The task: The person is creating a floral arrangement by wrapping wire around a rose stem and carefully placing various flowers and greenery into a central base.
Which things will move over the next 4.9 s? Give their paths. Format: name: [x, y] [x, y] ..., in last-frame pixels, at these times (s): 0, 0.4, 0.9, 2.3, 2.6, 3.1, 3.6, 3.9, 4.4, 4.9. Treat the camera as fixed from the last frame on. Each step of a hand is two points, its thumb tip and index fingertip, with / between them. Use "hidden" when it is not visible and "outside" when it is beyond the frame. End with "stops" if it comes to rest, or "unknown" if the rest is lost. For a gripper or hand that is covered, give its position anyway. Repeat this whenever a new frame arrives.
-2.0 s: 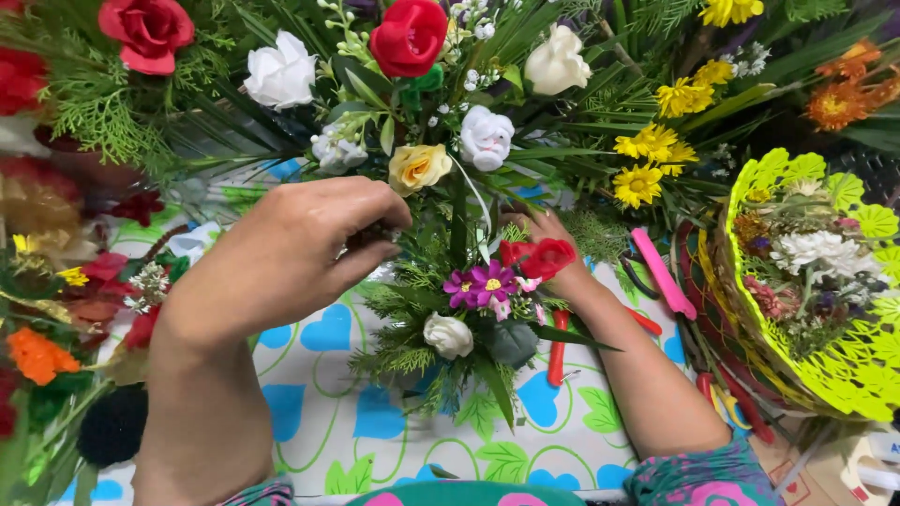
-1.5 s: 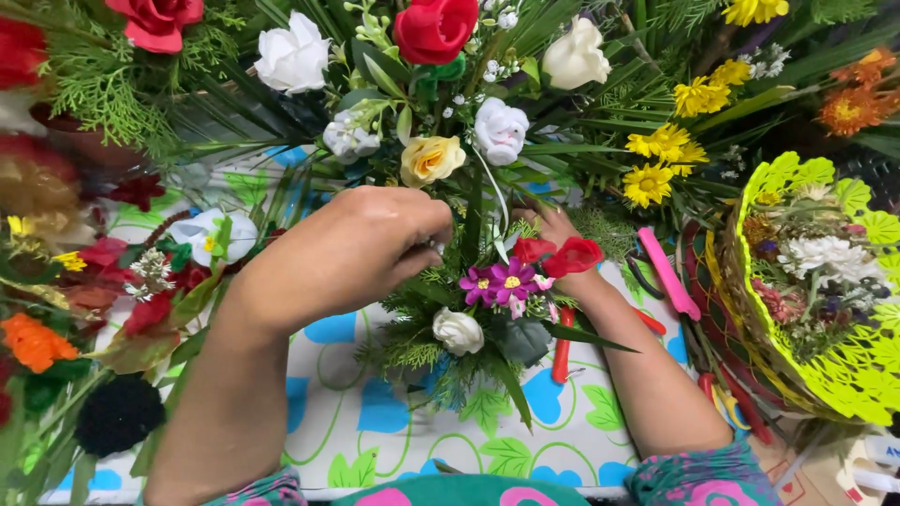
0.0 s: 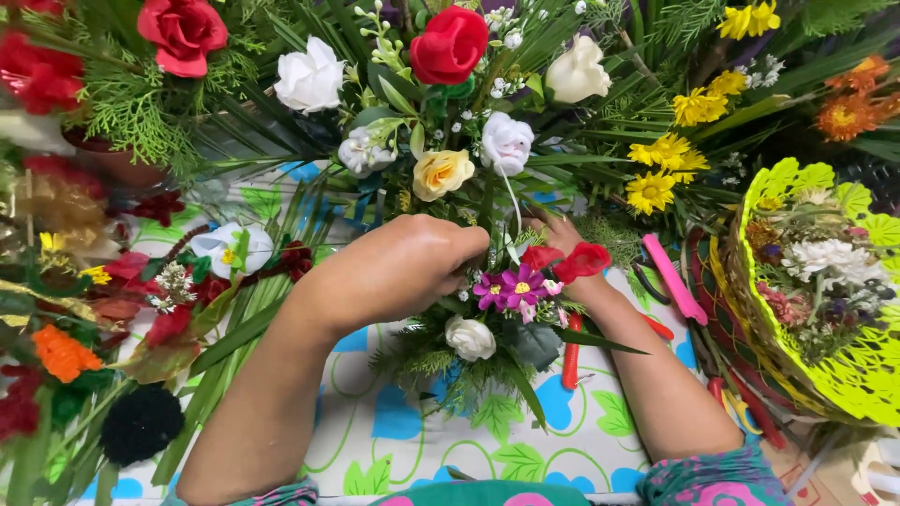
left hand: [456, 279]/[464, 271] [458, 276]/[452, 272] [458, 278]/[454, 263] [424, 247]/[416, 239] [395, 227]/[383, 231] [370, 280]/[355, 294] [404, 286]/[411, 278] [394, 313]/[417, 295] [384, 311]/[400, 290] [120, 300]/[110, 255]
right hand: [522, 248]/[521, 220] [522, 244]/[521, 219] [525, 247]/[522, 219] [520, 249]/[519, 227] [547, 238]/[546, 218] [559, 286]/[556, 265] [556, 296]/[567, 267] [565, 288]/[572, 266] [564, 286]/[567, 261] [567, 286]/[568, 259]

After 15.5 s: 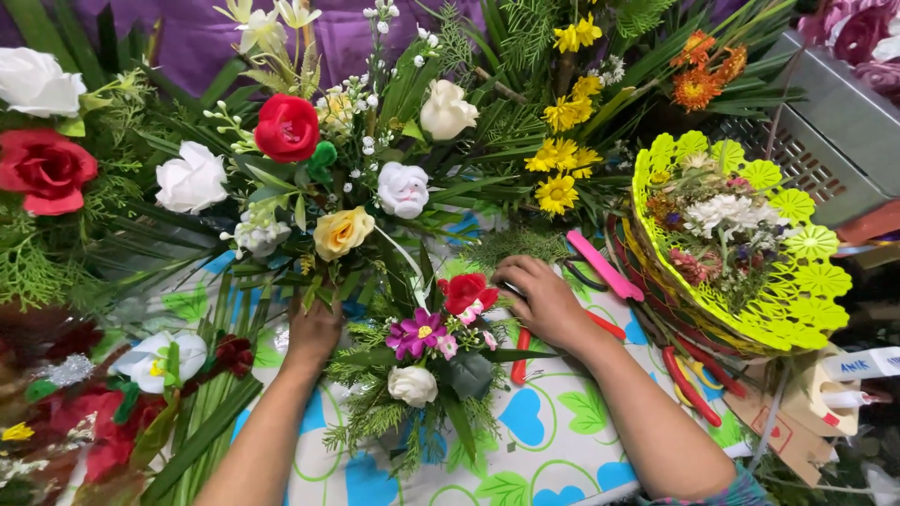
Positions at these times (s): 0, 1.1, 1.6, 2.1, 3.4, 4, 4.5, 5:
left hand: [336, 306]/[337, 285] [338, 302]/[319, 309] [331, 302]/[332, 312] [340, 306]/[328, 311] outside outside outside outside

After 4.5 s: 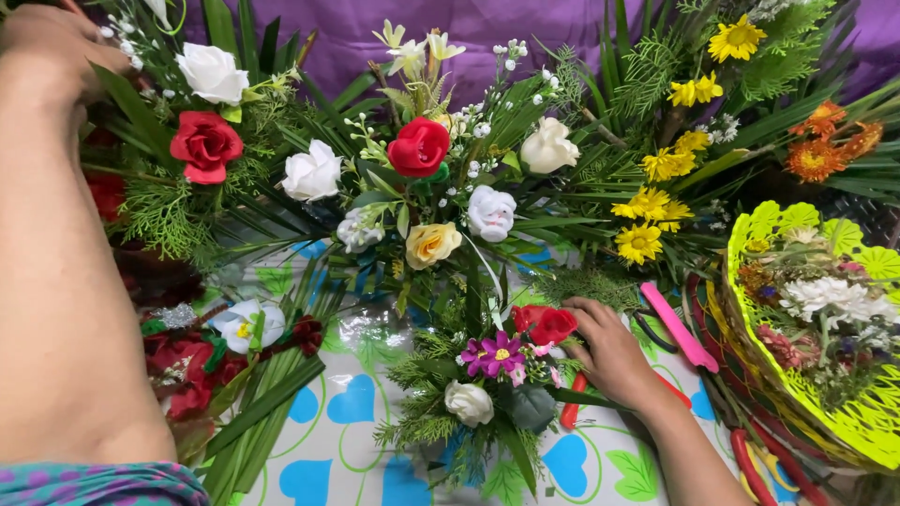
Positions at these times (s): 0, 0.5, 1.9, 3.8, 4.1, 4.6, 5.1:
left hand: [125, 56]/[111, 47] [105, 50]/[89, 50] [36, 31]/[30, 19] unknown
right hand: [560, 343]/[559, 312] [562, 346]/[559, 314] [558, 343]/[559, 310] [560, 340]/[559, 308] [560, 340]/[559, 307] [559, 340]/[560, 306] [578, 319]/[569, 307]

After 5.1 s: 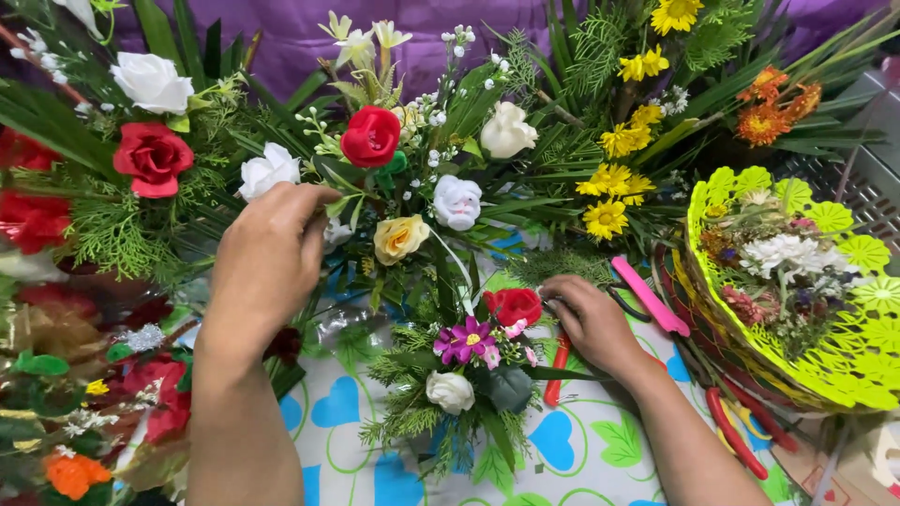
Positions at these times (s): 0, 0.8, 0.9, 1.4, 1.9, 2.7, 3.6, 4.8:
red rose with green pipe-cleaner stem: [371, 136] [371, 136] [369, 133] [353, 113] [356, 141] [318, 122] [347, 128] [353, 127]
left hand: [319, 221]/[333, 197] [357, 217]/[374, 189] [364, 216]/[387, 187] [347, 214]/[370, 168] [349, 219]/[365, 192] [354, 218]/[364, 165] [361, 232]/[368, 183] [336, 235]/[342, 187]
right hand: [553, 304]/[543, 293] [485, 204]/[470, 196] [467, 205]/[450, 194] [436, 204]/[423, 184] [431, 214]/[418, 200] [433, 217]/[421, 177] [513, 233]/[495, 208] [548, 377]/[585, 319]

